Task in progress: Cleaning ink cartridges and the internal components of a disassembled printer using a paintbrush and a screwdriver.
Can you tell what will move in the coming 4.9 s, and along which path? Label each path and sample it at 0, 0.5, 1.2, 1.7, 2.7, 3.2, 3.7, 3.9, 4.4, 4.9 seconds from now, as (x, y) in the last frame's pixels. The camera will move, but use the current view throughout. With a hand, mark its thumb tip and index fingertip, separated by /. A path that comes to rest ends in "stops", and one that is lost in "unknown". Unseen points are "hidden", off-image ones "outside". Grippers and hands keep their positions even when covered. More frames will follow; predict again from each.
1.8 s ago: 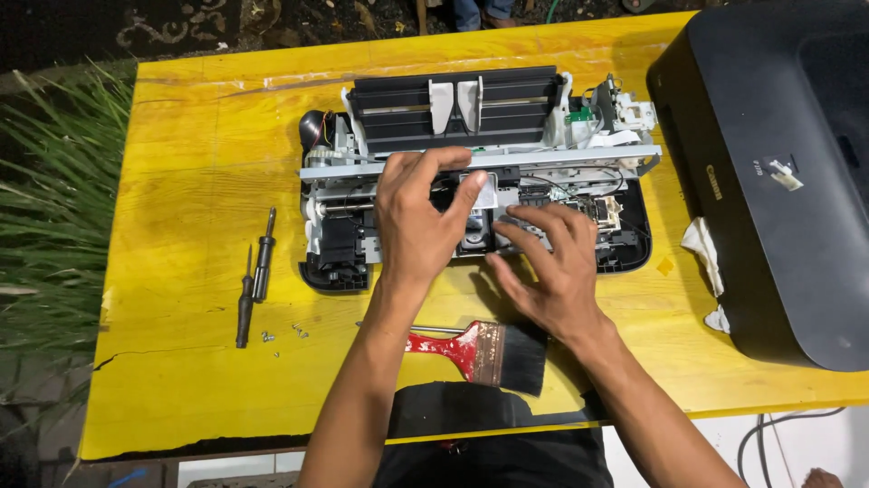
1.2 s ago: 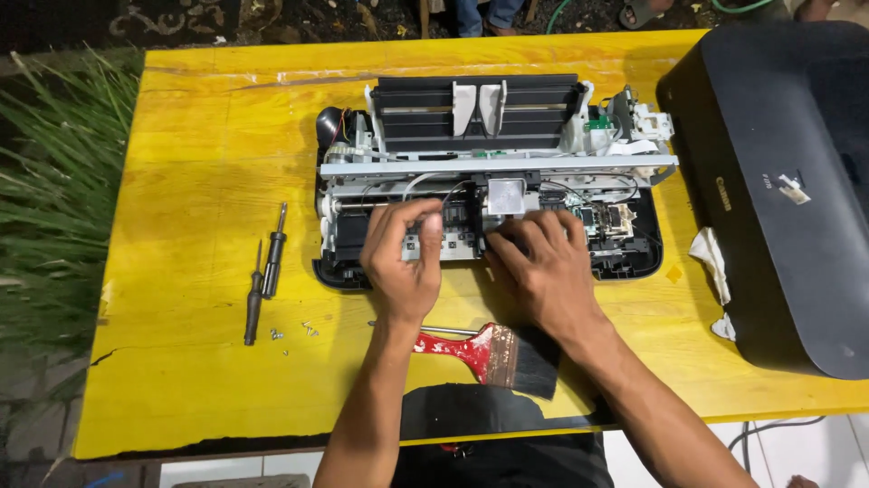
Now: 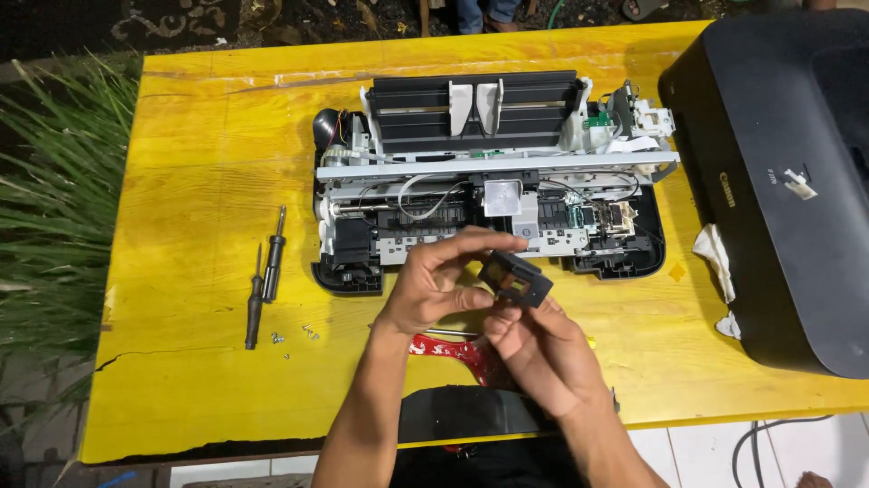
black ink cartridge: (515, 279) (493, 272) (487, 267) (450, 228) (466, 250) (451, 251) (459, 258) (458, 262) (457, 248) (479, 233)
red-handled paintbrush: (478, 358) (478, 358) (474, 357) (550, 317) (631, 243) (596, 266) (583, 297) (583, 289) (612, 274) (638, 231)
left hand: (491, 300)/(508, 243) (489, 300)/(493, 256) (472, 284)/(474, 247) (438, 256)/(437, 221) (471, 271)/(468, 235) (452, 274)/(457, 237) (447, 281)/(472, 251) (438, 277)/(468, 246) (445, 261)/(464, 224) (469, 252)/(484, 216)
right hand: (524, 306)/(513, 282) (507, 296)/(485, 287) (489, 373)/(470, 319) (559, 331)/(552, 314) (603, 257)/(622, 239) (569, 276)/(585, 260) (562, 302)/(587, 291) (569, 302)/(579, 298) (577, 273)/(598, 275) (599, 238)/(628, 223)

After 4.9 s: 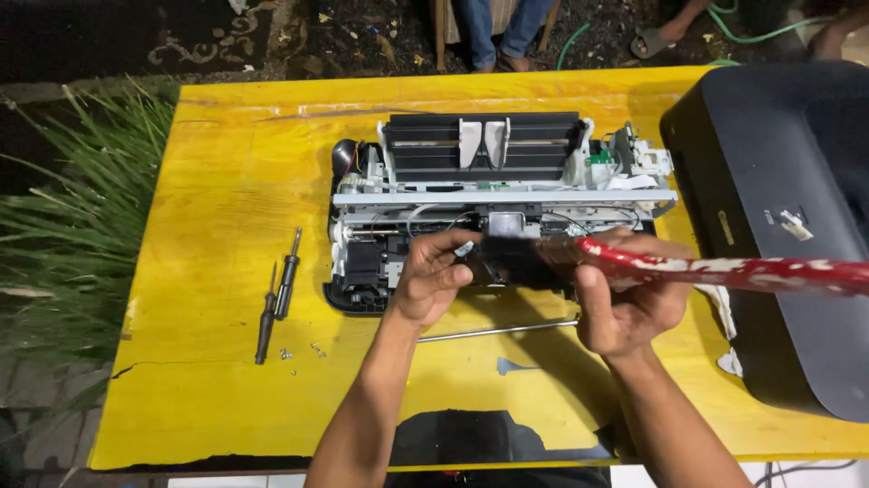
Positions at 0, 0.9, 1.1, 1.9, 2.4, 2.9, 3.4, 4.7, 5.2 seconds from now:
black ink cartridge: (478, 258) (478, 265) (473, 266) (473, 274) (473, 278) (471, 271) (468, 267) (468, 259) (470, 260)
red-handled paintbrush: (625, 262) (642, 320) (605, 301) (624, 296) (578, 329) (645, 287) (575, 295) (614, 303) (628, 316)
left hand: (469, 276)/(484, 242) (469, 271)/(498, 253) (463, 270)/(489, 265) (460, 266)/(478, 284) (461, 270)/(477, 286) (458, 266)/(478, 281) (453, 261)/(476, 272) (463, 266)/(478, 258) (456, 263)/(480, 261)
right hand: (589, 267)/(617, 254) (609, 317)/(648, 313) (559, 297)/(575, 308) (565, 282)/(587, 284) (528, 310)/(540, 287) (568, 279)/(590, 272) (563, 310)/(580, 314) (559, 302)/(580, 305) (545, 316)/(564, 319)

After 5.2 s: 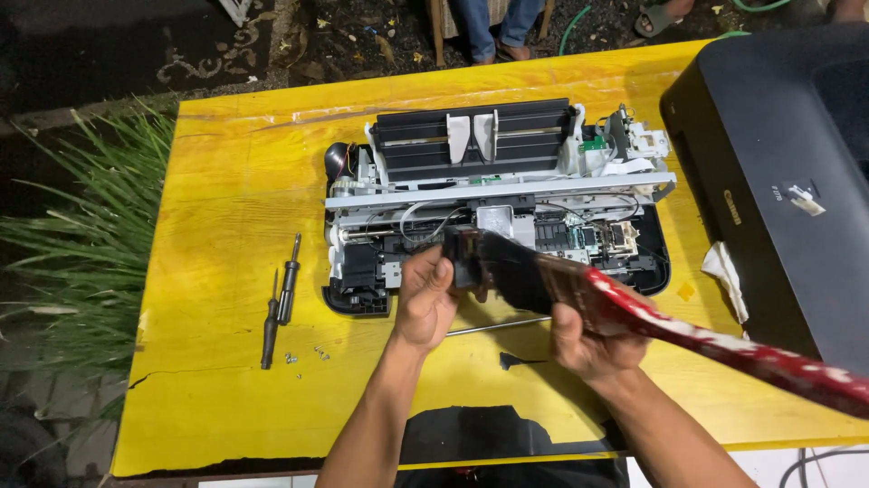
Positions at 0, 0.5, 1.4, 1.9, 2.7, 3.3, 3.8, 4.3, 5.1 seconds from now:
red-handled paintbrush: (625, 306) (591, 315) (612, 296) (610, 288) (610, 286) (607, 285) (610, 267) (595, 264) (644, 280)
left hand: (448, 261)/(473, 258) (434, 253)/(469, 252) (444, 260)/(481, 254) (449, 269)/(480, 256) (452, 272)/(477, 261) (455, 274)/(479, 261) (457, 267)/(481, 264) (451, 261)/(474, 277) (453, 272)/(481, 282)
right hand: (538, 311)/(560, 313) (558, 327)/(578, 325) (572, 307)/(599, 304) (572, 309)/(596, 308) (573, 310)/(596, 311) (571, 309)/(594, 307) (566, 285)/(584, 289) (555, 280)/(571, 285) (604, 300)/(618, 292)

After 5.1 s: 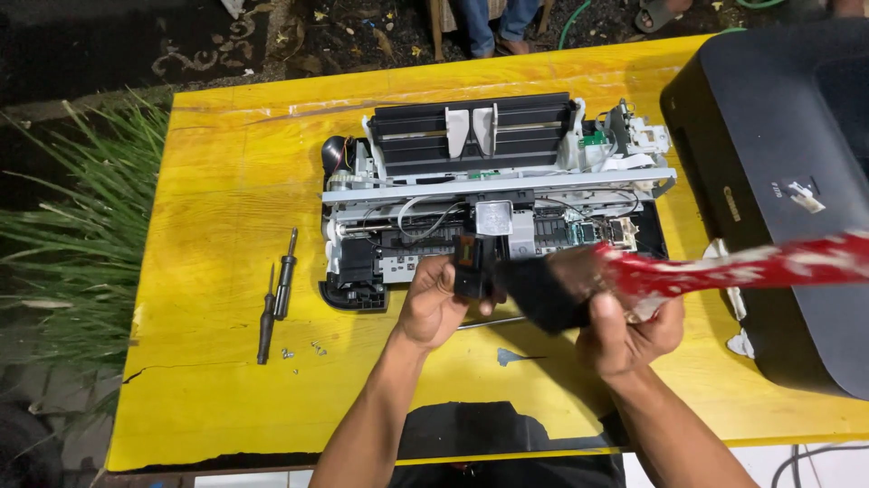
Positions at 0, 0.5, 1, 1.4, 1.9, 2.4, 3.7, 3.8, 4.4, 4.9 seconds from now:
black ink cartridge: (470, 267) (463, 258) (459, 255) (470, 252) (478, 253) (480, 254) (470, 255) (468, 256) (443, 254) (439, 241)
red-handled paintbrush: (645, 277) (643, 280) (669, 260) (573, 281) (592, 274) (670, 279) (614, 310) (552, 303) (620, 276) (606, 281)
left hand: (453, 267)/(481, 278) (447, 263)/(471, 254) (460, 273)/(460, 251) (472, 272)/(456, 254) (478, 287)/(458, 254) (478, 267)/(469, 227) (476, 280)/(456, 238) (470, 282)/(454, 238) (437, 265)/(437, 232) (455, 265)/(437, 212)
right hand: (604, 297)/(618, 288) (601, 299)/(617, 291) (619, 267)/(637, 270) (562, 291)/(590, 299) (561, 288)/(594, 303) (610, 290)/(636, 267) (572, 310)/(582, 292) (537, 302)/(539, 291) (578, 273)/(597, 250) (560, 282)/(581, 255)

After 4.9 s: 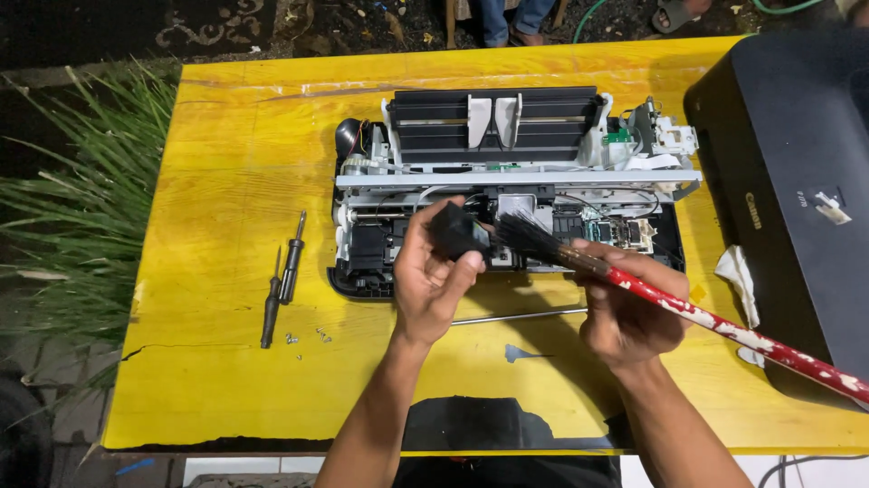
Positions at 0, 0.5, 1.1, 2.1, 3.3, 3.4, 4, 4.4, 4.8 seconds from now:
black ink cartridge: (459, 235) (468, 258) (484, 258) (452, 264) (470, 277) (468, 276) (475, 272) (438, 261) (461, 242)
red-handled paintbrush: (633, 285) (576, 297) (630, 296) (676, 284) (630, 297) (652, 301) (646, 306) (626, 291) (616, 290)
left hand: (474, 259)/(458, 204) (488, 268)/(462, 257) (499, 277)/(474, 264) (439, 286)/(470, 254) (464, 304)/(481, 267) (463, 301)/(477, 268) (466, 298)/(480, 271) (427, 281)/(445, 249) (457, 266)/(459, 242)
right hand: (585, 283)/(607, 256) (551, 297)/(567, 289) (586, 294)/(602, 307) (635, 289)/(650, 299) (596, 304)/(608, 298) (614, 307)/(629, 298) (608, 311)/(620, 312) (594, 301)/(613, 310) (575, 292)/(591, 296)

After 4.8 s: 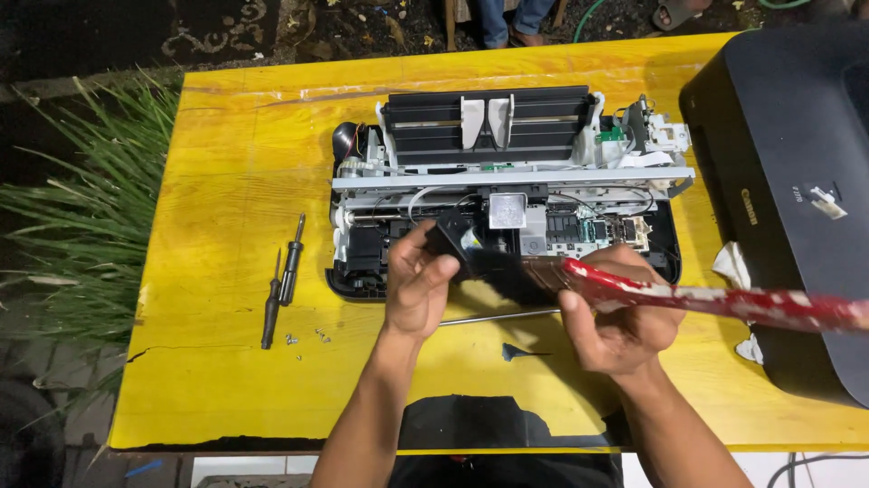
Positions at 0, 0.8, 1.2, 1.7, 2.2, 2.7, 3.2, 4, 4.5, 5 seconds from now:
black ink cartridge: (455, 241) (429, 236) (370, 244) (279, 258) (197, 263) (185, 263) (246, 301) (413, 307) (450, 302) (502, 278)
red-handled paintbrush: (607, 286) (556, 258) (393, 262) (282, 276) (243, 257) (250, 289) (363, 340) (469, 351) (479, 355) (496, 359)
left hand: (451, 265)/(454, 241) (428, 252)/(430, 222) (409, 254)/(427, 226) (274, 276)/(293, 248) (190, 268)/(202, 255) (180, 269)/(196, 257) (236, 319)/(244, 278) (409, 321)/(422, 296) (450, 316)/(450, 294) (512, 294)/(496, 278)
right hand: (566, 289)/(583, 292) (545, 284)/(570, 285) (416, 291)/(423, 269) (323, 286)/(334, 271) (288, 274)/(281, 245) (288, 256)/(282, 261) (411, 329)/(382, 327) (488, 348)/(475, 339) (487, 344)/(480, 337) (515, 322)/(535, 272)

